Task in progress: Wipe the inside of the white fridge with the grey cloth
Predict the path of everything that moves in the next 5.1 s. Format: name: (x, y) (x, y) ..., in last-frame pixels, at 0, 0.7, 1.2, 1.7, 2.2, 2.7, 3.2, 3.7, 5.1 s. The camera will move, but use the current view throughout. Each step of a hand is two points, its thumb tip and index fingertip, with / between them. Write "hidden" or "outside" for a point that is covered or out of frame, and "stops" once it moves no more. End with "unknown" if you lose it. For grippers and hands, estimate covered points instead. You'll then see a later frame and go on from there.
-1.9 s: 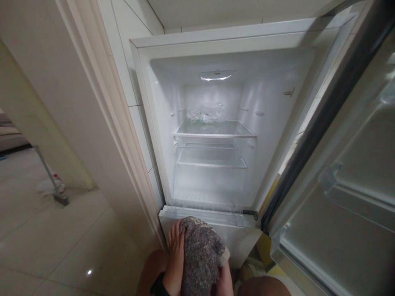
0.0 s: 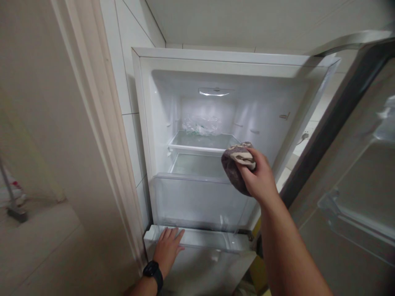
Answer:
grey patterned cloth: (238, 167) (205, 175) hidden hidden hidden (256, 181) (250, 210) (239, 215) (200, 206)
clear glass shelf panel: (199, 209) (202, 208) (205, 208) (198, 207) (203, 209) (198, 207) (199, 208) (200, 207) (197, 195)
right hand: (238, 164)/(242, 149) (198, 171)/(201, 176) unknown

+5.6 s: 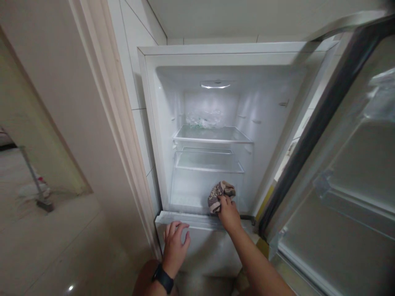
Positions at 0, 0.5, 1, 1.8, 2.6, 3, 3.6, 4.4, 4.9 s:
grey patterned cloth: (220, 196) (219, 194) (184, 187) (221, 168) (214, 199) (214, 200) (214, 200) (187, 199) (181, 199)
left hand: (186, 233)/(189, 225) (184, 227)/(194, 218) (187, 224)/(194, 219) (189, 224)/(196, 217) (187, 226)/(194, 219) (182, 222)/(188, 228) (180, 218)/(185, 222) stops
right hand: (222, 209)/(219, 198) (220, 209)/(217, 196) (186, 196)/(181, 190) (221, 171)/(220, 164) (222, 209)/(214, 204) (223, 209)/(214, 204) (223, 210)/(214, 204) (192, 207)/(187, 204) (189, 207)/(181, 203)

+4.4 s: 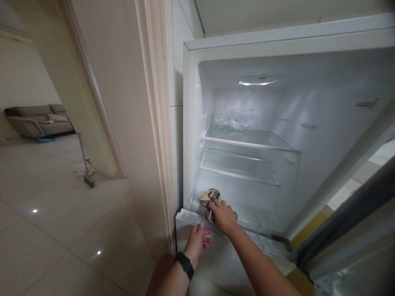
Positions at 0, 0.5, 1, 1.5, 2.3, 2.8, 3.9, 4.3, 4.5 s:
grey patterned cloth: (210, 204) (204, 202) (186, 210) (188, 207) (202, 176) (192, 206) (224, 233) (212, 228) (238, 236)
right hand: (216, 213)/(209, 209) (211, 213)/(203, 206) (190, 221)/(185, 219) (192, 217)/(189, 214) (206, 184)/(200, 178) (196, 212)/(194, 211) (231, 257)/(219, 233) (223, 251)/(210, 229) (246, 262)/(233, 236)

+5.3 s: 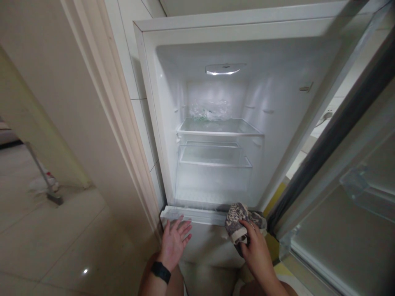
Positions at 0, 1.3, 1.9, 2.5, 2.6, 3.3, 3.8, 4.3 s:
grey patterned cloth: (243, 224) (243, 224) (243, 224) (212, 219) (201, 218) (216, 218) (236, 220) (198, 214)
left hand: (170, 219)/(182, 216) (163, 217)/(172, 214) (164, 221)/(172, 218) (161, 224)/(169, 218) (162, 224)/(169, 218) (164, 225)/(169, 218) (162, 224)/(166, 217) (162, 223)/(167, 216)
right hand: (246, 241)/(240, 221) (245, 239)/(241, 221) (245, 241)/(240, 223) (218, 239)/(208, 218) (208, 238)/(199, 216) (222, 236)/(215, 214) (236, 232)/(233, 214) (198, 231)/(195, 209)

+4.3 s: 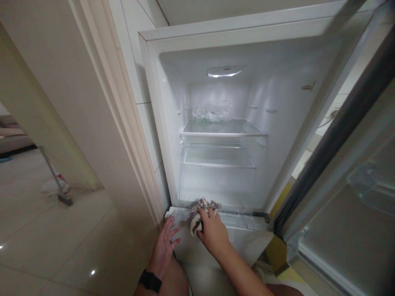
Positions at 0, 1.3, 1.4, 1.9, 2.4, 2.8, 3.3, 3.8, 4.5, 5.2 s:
grey patterned cloth: (202, 215) (237, 221) (236, 221) (235, 219) (228, 218) (209, 215) (206, 215) (204, 215) (203, 215) (183, 216)
right hand: (202, 232)/(199, 210) (240, 234)/(235, 213) (237, 234)/(234, 213) (235, 231)/(233, 213) (228, 229)/(226, 213) (211, 229)/(208, 211) (208, 230)/(205, 211) (206, 231)/(203, 211) (204, 230)/(201, 210) (187, 228)/(184, 208)

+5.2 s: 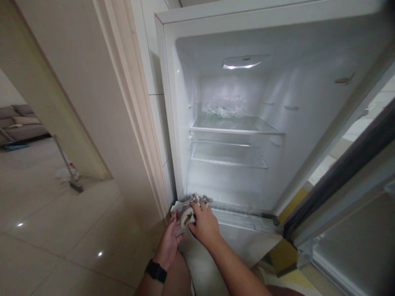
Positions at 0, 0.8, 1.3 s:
grey patterned cloth: (190, 211) (236, 224) (272, 252)
right hand: (193, 223)/(191, 204) (240, 239)/(236, 218) (284, 250)/(275, 246)

